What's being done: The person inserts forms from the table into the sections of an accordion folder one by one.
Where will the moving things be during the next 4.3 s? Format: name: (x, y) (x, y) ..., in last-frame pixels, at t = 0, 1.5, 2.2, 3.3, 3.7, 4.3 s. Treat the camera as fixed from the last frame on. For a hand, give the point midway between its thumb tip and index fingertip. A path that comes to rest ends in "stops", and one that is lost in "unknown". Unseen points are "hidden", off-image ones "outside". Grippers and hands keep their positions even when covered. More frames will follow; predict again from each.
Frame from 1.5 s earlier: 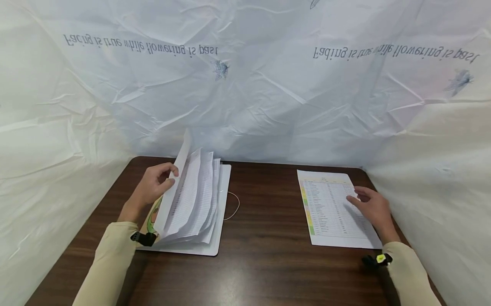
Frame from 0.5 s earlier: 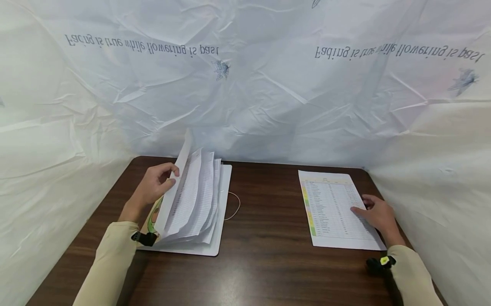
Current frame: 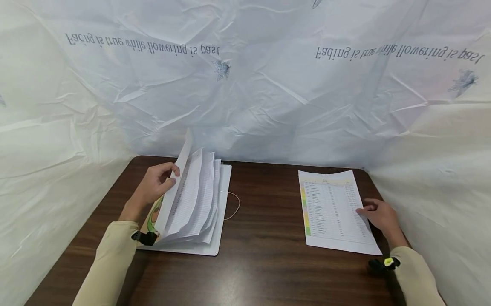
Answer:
printed form with colored margin: (335, 210) (320, 199) (299, 197) (263, 202) (256, 202) (250, 203)
right hand: (367, 208) (350, 199) (330, 198) (292, 202) (285, 202) (279, 202)

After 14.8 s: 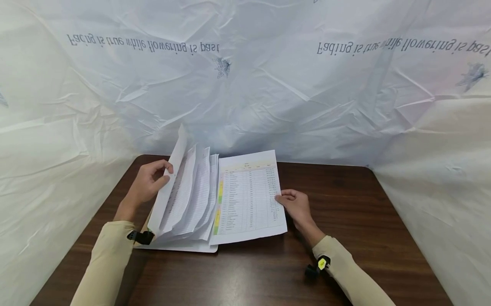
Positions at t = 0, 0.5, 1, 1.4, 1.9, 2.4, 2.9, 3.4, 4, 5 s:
printed form with colored margin: (248, 198) (247, 203) (247, 199) (247, 199) (243, 204) (241, 198) (235, 198) (231, 200) (227, 202) (225, 201)
right hand: (279, 197) (278, 199) (276, 195) (276, 195) (273, 197) (271, 197) (266, 198) (259, 198) (250, 200) (233, 198)

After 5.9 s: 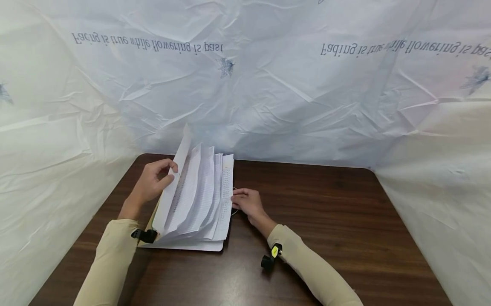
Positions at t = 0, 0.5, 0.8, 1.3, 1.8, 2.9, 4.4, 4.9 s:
left hand: (172, 174) (174, 174) (175, 174) (175, 174) (179, 174) (187, 178) (215, 191) (222, 198)
right hand: (231, 197) (225, 200) (224, 200) (223, 202) (231, 198) (228, 213) stops

